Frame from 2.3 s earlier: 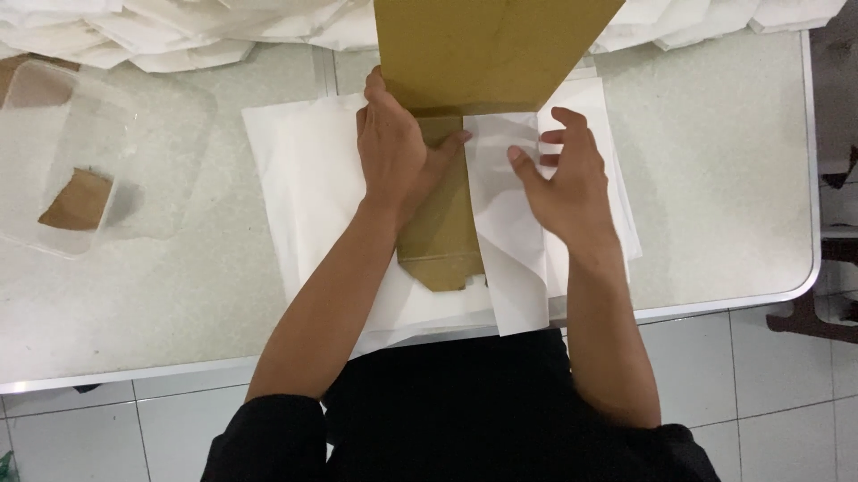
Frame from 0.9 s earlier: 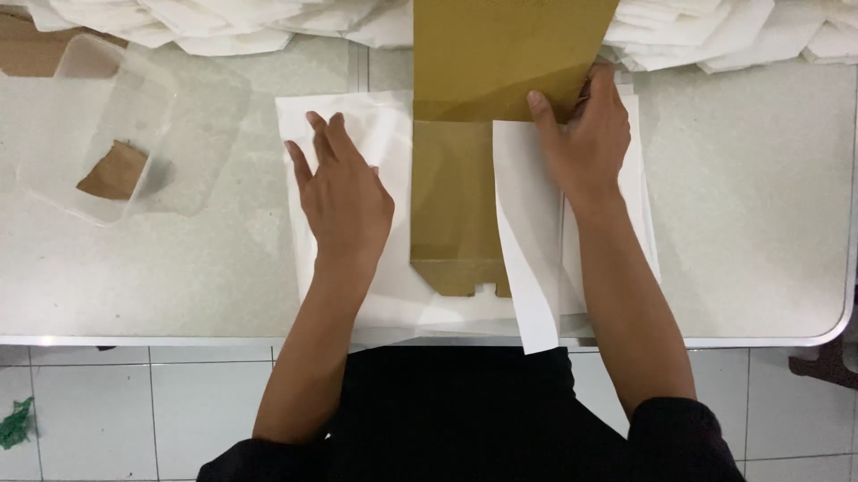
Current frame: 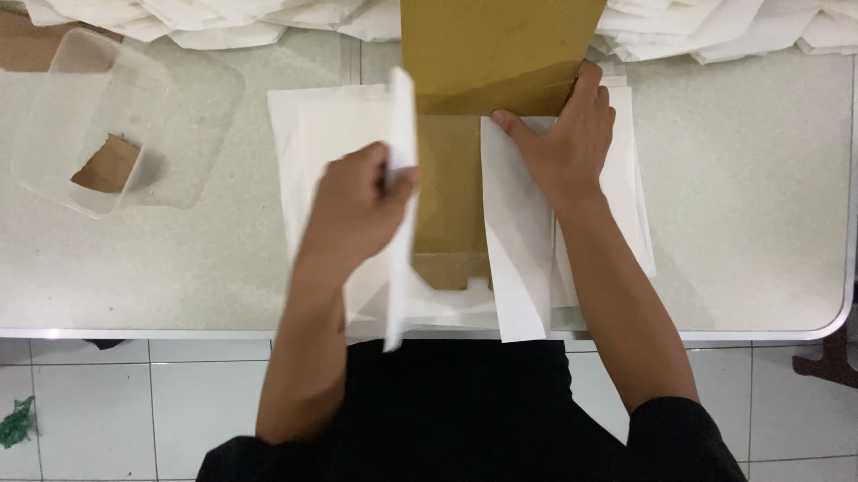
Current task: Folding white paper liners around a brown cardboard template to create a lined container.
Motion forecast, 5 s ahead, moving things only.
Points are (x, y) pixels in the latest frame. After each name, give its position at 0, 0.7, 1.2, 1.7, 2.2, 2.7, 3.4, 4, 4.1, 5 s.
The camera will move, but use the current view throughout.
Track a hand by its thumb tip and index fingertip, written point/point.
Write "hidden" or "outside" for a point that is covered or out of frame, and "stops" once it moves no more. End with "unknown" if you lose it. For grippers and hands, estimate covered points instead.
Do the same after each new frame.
brown cardboard template: (476, 100) (488, 82) (487, 81) (481, 86) (491, 84) (490, 89) (478, 103) (477, 104) (478, 104) (494, 81)
white paper liner sheet: (509, 221) (494, 219) (495, 219) (493, 224) (497, 219) (496, 213) (498, 212) (497, 215) (498, 216) (489, 224)
left hand: (413, 173)/(381, 196) (477, 191)/(465, 197) (474, 183)/(457, 194) (476, 189)/(465, 199) (468, 182)/(443, 194) (461, 188)/(443, 205) (340, 244)/(325, 208) (388, 170)/(358, 166) (379, 137)/(360, 148) (490, 162)/(481, 167)
right hand: (495, 116)/(567, 74) (498, 119)/(567, 73) (496, 115)/(558, 93) (512, 103)/(526, 121) (505, 103)/(544, 95) (513, 102)/(553, 94) stops

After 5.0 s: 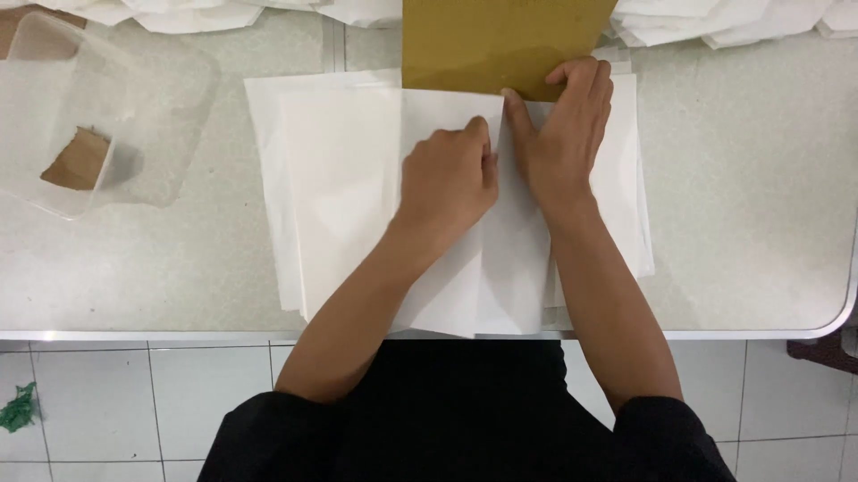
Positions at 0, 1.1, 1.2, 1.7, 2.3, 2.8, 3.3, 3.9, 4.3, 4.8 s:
left hand: (484, 156)/(475, 161) (394, 126)/(390, 139) (386, 125)/(393, 116) (390, 182)/(386, 189) (375, 192)/(384, 192) (389, 164)/(384, 179) (390, 248)/(390, 256) (465, 223)/(486, 185) (475, 238)/(503, 205) (390, 232)/(416, 231)
right hand: (511, 96)/(555, 85) (496, 99)/(554, 79) (493, 97)/(554, 81) (494, 103)/(554, 82) (495, 99)/(555, 81) (496, 100)/(557, 82) (493, 102)/(554, 82) (499, 99)/(556, 82) (527, 86)/(556, 82) (575, 184)/(573, 164)

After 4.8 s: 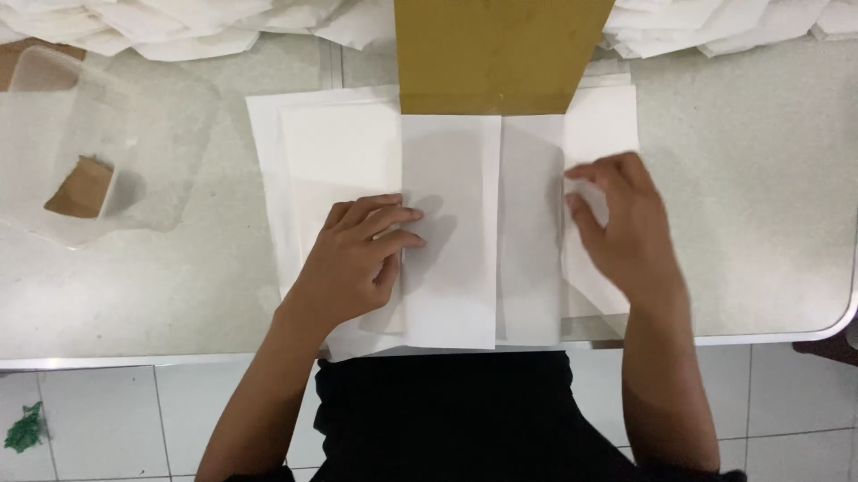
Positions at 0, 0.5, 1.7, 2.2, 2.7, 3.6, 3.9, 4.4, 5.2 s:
brown cardboard template: (488, 78) (491, 76) (483, 159) (490, 164) (491, 147) (443, 251) (494, 240) (486, 271) (458, 262)
white paper liner sheet: (483, 230) (483, 230) (480, 307) (473, 326) (480, 317) (601, 230) (605, 119) (502, 119) (459, 108)
left hand: (391, 249)/(417, 247) (413, 243)/(432, 235) (426, 251)/(429, 243) (424, 241)/(419, 211) (422, 311)/(408, 249) (496, 425)/(520, 344) (464, 409)/(474, 351) (412, 172)/(403, 143) (384, 143)/(373, 138)
right hand: (573, 195)/(571, 175) (623, 74)/(593, 42) (533, 196)/(595, 151) (551, 172)/(555, 139) (570, 145)/(558, 125) (427, 189)/(447, 187) (414, 242)/(445, 220) (413, 327)/(407, 281) (524, 126)/(546, 94)

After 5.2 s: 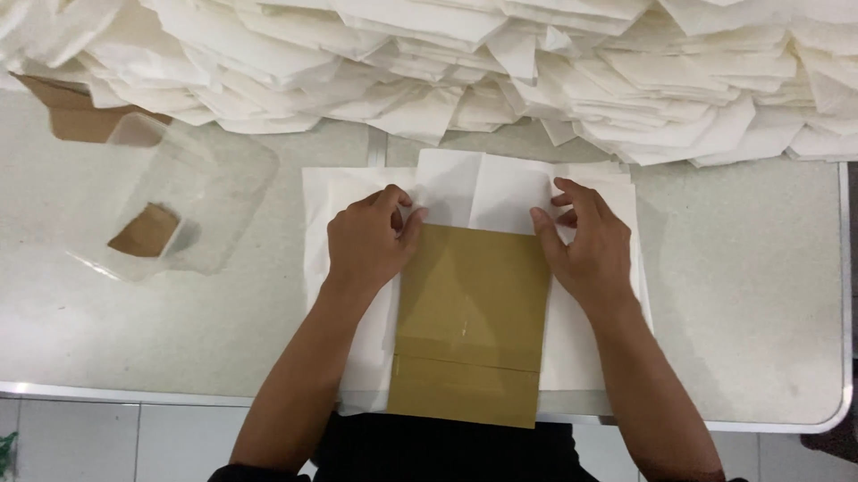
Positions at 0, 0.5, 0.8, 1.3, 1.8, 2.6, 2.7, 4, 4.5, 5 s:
white paper liner sheet: (483, 191) (469, 195) (476, 194) (472, 200) (473, 215) (475, 224) (475, 224) (475, 233) stops
left hand: (415, 214)/(405, 209) (434, 226)/(417, 204) (435, 227)/(422, 207) (427, 235)/(425, 226) (447, 239)/(456, 239) (469, 253)/(468, 263) (469, 255)/(468, 266) (454, 172)/(452, 165) (455, 177)/(470, 172) (444, 176)/(470, 172)
right hand: (538, 211)/(558, 186) (513, 215)/(533, 194) (514, 216)/(533, 199) (499, 230)/(514, 200) (515, 235)/(496, 227) (489, 255)/(493, 241) (486, 257)/(491, 243) (464, 294)/(462, 290) (474, 276)/(462, 286) (468, 282)/(463, 293)

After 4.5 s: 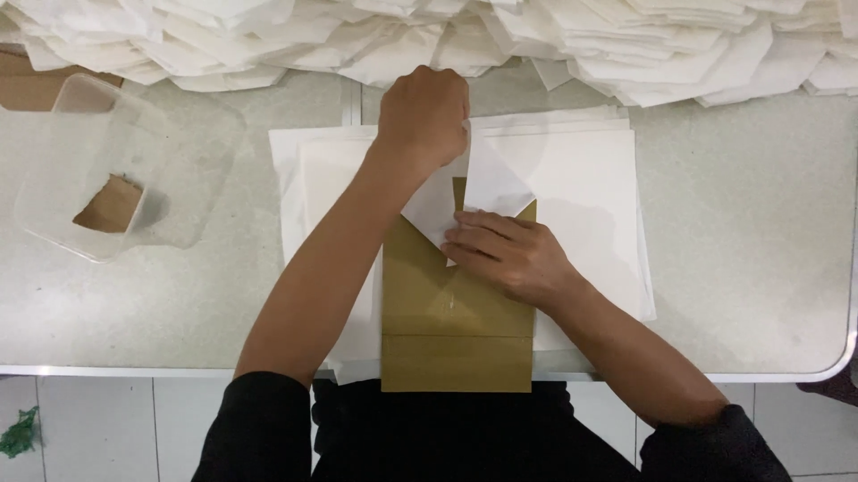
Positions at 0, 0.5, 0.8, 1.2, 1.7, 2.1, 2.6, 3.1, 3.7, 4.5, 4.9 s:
left hand: (441, 129)/(458, 122) (429, 129)/(457, 123) (436, 129)/(465, 118) (433, 121)/(461, 105) (436, 196)/(442, 160) (447, 238)/(458, 189) (434, 211)/(446, 189) (444, 241)/(456, 184) (455, 265)/(474, 190) stops
right hand: (462, 235)/(449, 246) (455, 241)/(451, 253) (457, 244)/(453, 259) (452, 246)/(448, 255) (437, 273)/(434, 258) (473, 200)/(476, 152) (465, 208)/(459, 157) (458, 222)/(461, 155) (458, 224)/(483, 158) (508, 209)/(529, 209) (502, 225)/(530, 212)

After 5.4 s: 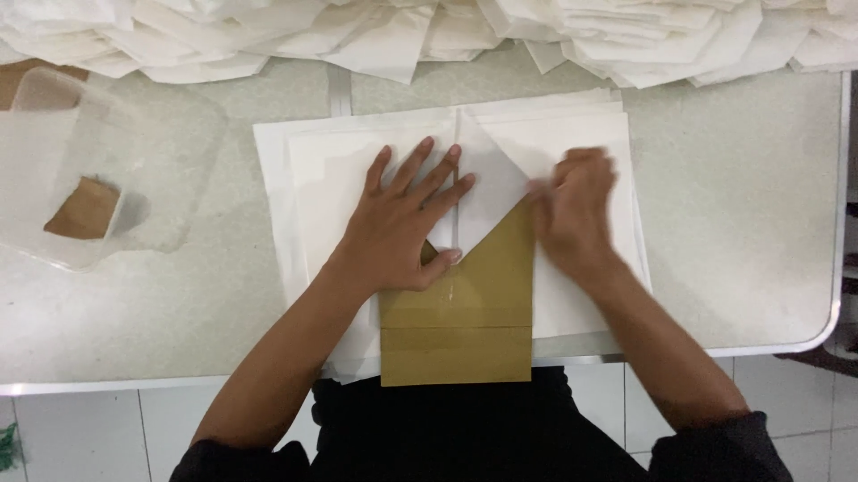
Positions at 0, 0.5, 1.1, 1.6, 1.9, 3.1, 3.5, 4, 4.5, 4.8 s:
white paper liner sheet: (469, 190) (465, 190) (453, 183) (446, 191) stops
left hand: (453, 257)/(473, 181) (454, 257)/(474, 180) (460, 259)/(456, 190) (432, 222)/(413, 227) (404, 213)/(389, 222) (379, 191)/(371, 197) (377, 188)/(362, 190) (381, 191)/(372, 193) (437, 251)/(437, 223) (436, 249)/(439, 212)
right hand: (538, 181)/(556, 183) (538, 200)/(543, 196) (457, 151)/(447, 141) (454, 157)/(448, 146) (454, 158)/(447, 147) (452, 160)/(447, 147) (450, 161)/(446, 148) stops

